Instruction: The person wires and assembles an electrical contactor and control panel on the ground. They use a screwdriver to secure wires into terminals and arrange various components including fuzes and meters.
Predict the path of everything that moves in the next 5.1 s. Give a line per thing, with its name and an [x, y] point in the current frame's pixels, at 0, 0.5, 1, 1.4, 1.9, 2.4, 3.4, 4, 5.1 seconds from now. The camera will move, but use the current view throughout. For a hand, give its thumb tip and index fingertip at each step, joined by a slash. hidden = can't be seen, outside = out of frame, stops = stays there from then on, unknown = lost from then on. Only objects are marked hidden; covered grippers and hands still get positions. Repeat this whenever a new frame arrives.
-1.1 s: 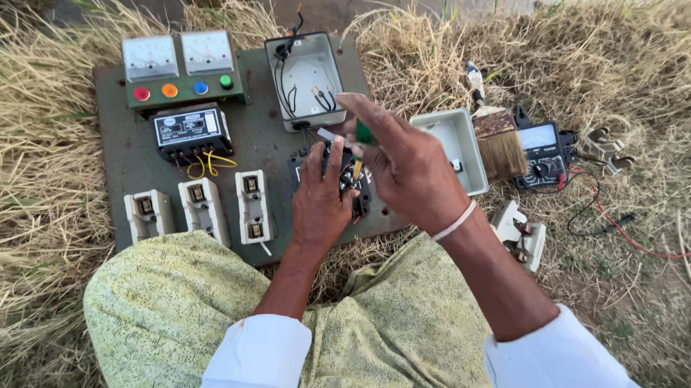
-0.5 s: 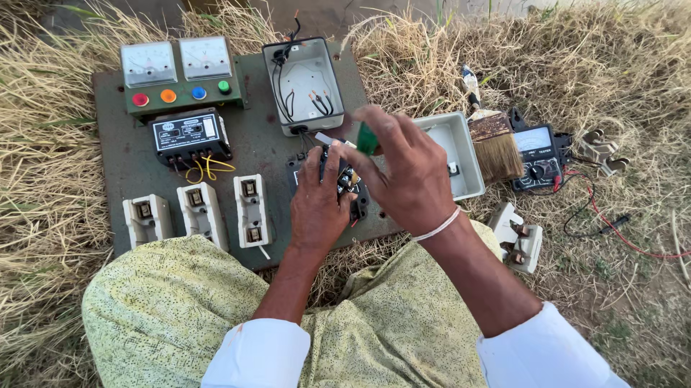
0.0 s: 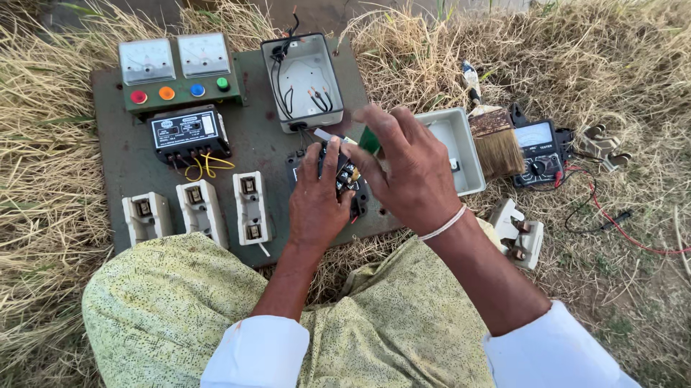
green-handled screwdriver: [367, 145] [365, 142] [364, 144] [354, 147] [358, 147] [402, 134] [428, 197] [427, 198] [412, 138]
right hand: [348, 153]/[356, 109] [349, 148]/[363, 107] [353, 152]/[359, 106] [349, 159]/[337, 110] [355, 158]/[344, 104] [395, 119]/[409, 91] [368, 189]/[371, 183] [365, 190]/[368, 186] [456, 75]/[435, 106]

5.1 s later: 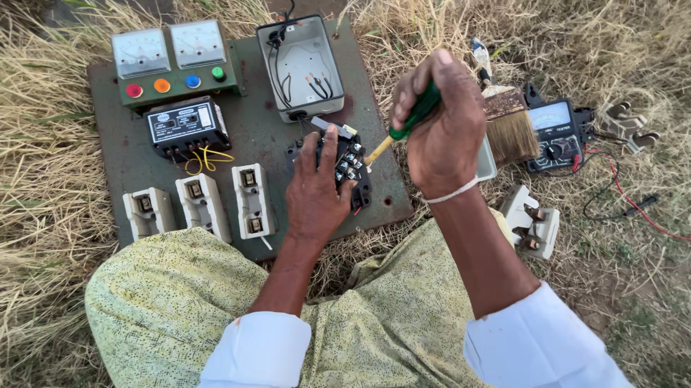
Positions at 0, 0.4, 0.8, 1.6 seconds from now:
green-handled screwdriver: [403, 127] [379, 126] [368, 131] [367, 133]
right hand: [447, 57]/[427, 91] [410, 61]/[392, 86] [390, 73]/[376, 96] [392, 79]/[378, 104]

